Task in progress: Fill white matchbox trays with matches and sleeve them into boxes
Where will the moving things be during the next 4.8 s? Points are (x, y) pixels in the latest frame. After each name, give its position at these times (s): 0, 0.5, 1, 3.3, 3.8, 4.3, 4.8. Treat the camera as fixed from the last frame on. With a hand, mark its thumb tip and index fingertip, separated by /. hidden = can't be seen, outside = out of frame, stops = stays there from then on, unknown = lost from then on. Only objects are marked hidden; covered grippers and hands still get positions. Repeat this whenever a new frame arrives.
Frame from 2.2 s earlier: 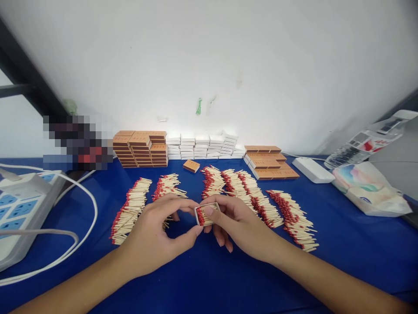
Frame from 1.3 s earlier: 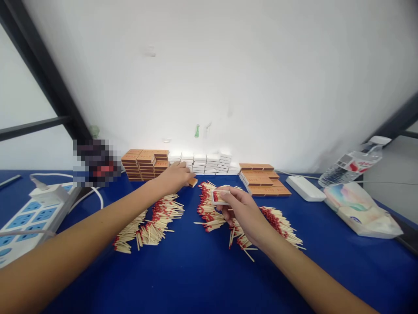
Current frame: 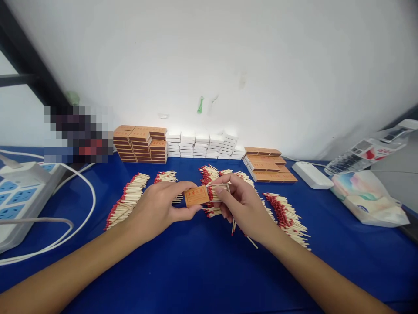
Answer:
orange matchbox sleeve: (197, 196) (199, 199) (200, 202) (291, 166) (283, 166) stops
white matchbox tray: hidden hidden hidden hidden hidden (176, 130) (201, 214)
red-tipped match: hidden hidden hidden hidden (290, 158) (295, 156) (239, 173)
left hand: (199, 204)/(197, 191) (199, 206)/(199, 192) (202, 209)/(202, 194) (200, 211)/(205, 205) (181, 166)/(182, 163) (177, 132)/(175, 137) (204, 220)/(203, 222)
right hand: (214, 183)/(214, 188) (212, 187)/(208, 191) (211, 187)/(207, 191) (288, 164)/(288, 165) (285, 158)/(284, 158) (288, 155)/(284, 155) (246, 172)/(246, 174)

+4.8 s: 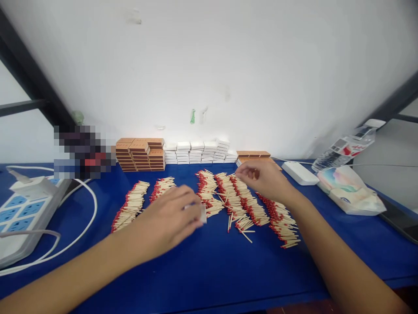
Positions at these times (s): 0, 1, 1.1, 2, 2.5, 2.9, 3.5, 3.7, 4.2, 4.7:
white matchbox tray: (198, 214) (196, 225) (197, 224) (198, 225) (195, 220) (199, 221) (197, 221) (196, 223) (196, 225) (198, 228)
red-tipped match: (232, 175) (209, 209) (204, 216) hidden hidden hidden hidden hidden hidden hidden
left hand: (201, 219)/(200, 222) (193, 232)/(190, 222) (194, 230)/(190, 222) (199, 237)/(195, 220) (195, 228)/(192, 214) (195, 235)/(195, 214) (199, 232)/(194, 216) (199, 233)/(194, 218) (200, 235)/(196, 222) (200, 240)/(198, 225)
right hand: (238, 174)/(238, 176) (215, 212)/(219, 217) (211, 216)/(214, 219) (205, 222)/(206, 226) (225, 219)/(225, 225) (220, 222)/(223, 225) (202, 218)/(205, 221) (201, 221)/(202, 226) (205, 223)/(207, 227) (210, 224)/(210, 229)

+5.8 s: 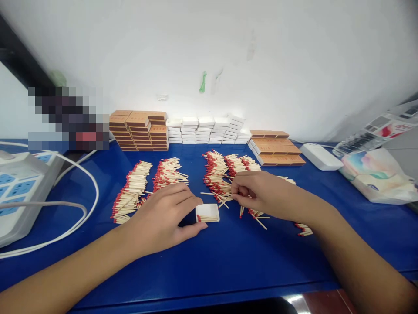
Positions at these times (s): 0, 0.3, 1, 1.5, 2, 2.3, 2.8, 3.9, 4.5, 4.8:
white matchbox tray: (208, 213) (209, 217) (207, 210) (207, 208) (210, 222) (210, 222) (209, 215) (208, 211) (206, 209) (206, 208)
red-tipped match: hidden hidden hidden hidden hidden hidden (223, 203) (213, 202) hidden hidden
left hand: (205, 221)/(203, 208) (206, 226)/(205, 212) (206, 218)/(204, 205) (207, 217)/(204, 203) (208, 232)/(206, 217) (209, 233)/(206, 218) (206, 225)/(204, 211) (207, 220)/(203, 206) (204, 217)/(201, 203) (204, 216)/(200, 203)
right hand: (235, 196)/(241, 200) (230, 201)/(231, 206) (224, 198)/(232, 204) (216, 203)/(218, 206) (227, 202)/(234, 209) (232, 201)/(239, 205) (231, 201)/(238, 208) (224, 203)/(226, 206) (233, 197)/(230, 203) (233, 199)/(236, 206)

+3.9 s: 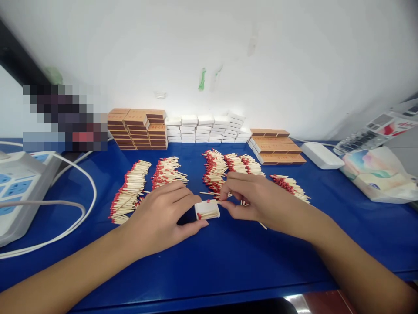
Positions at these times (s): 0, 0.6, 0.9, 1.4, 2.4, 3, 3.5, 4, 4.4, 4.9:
red-tipped match: hidden hidden hidden hidden (221, 196) (223, 202) (208, 206) hidden hidden hidden
right hand: (224, 202)/(226, 205) (232, 196)/(230, 202) (233, 198)/(236, 205) (232, 195)/(231, 203) (227, 193)/(226, 200) (229, 198)/(233, 203) (218, 205)/(220, 209) (219, 194)/(228, 198) (230, 199)/(236, 205) (233, 195)/(237, 200)

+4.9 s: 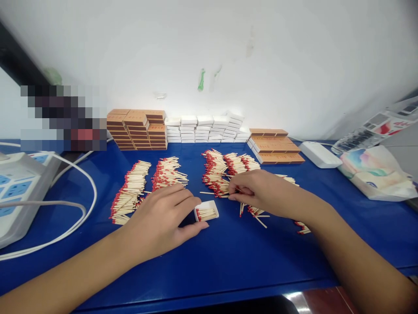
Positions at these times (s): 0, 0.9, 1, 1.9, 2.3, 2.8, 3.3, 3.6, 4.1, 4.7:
right hand: (233, 195)/(237, 200) (221, 203)/(226, 207) (217, 210)/(221, 213) (230, 196)/(231, 201) (229, 195)/(228, 200) (231, 195)/(236, 201) (228, 199)/(232, 203) (230, 199)/(233, 204) (226, 197)/(232, 203) (233, 194)/(238, 199)

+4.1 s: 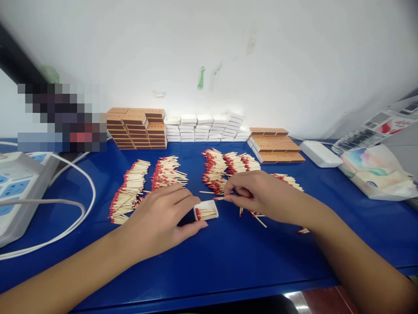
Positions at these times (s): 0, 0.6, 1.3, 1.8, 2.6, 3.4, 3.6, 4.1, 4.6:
right hand: (226, 196)/(232, 203) (233, 193)/(238, 199) (228, 193)/(220, 194) (230, 193)/(232, 198) (233, 191)/(235, 196) (227, 189)/(231, 194) (224, 193)/(228, 197) (214, 195)/(213, 199) (215, 197)/(217, 202)

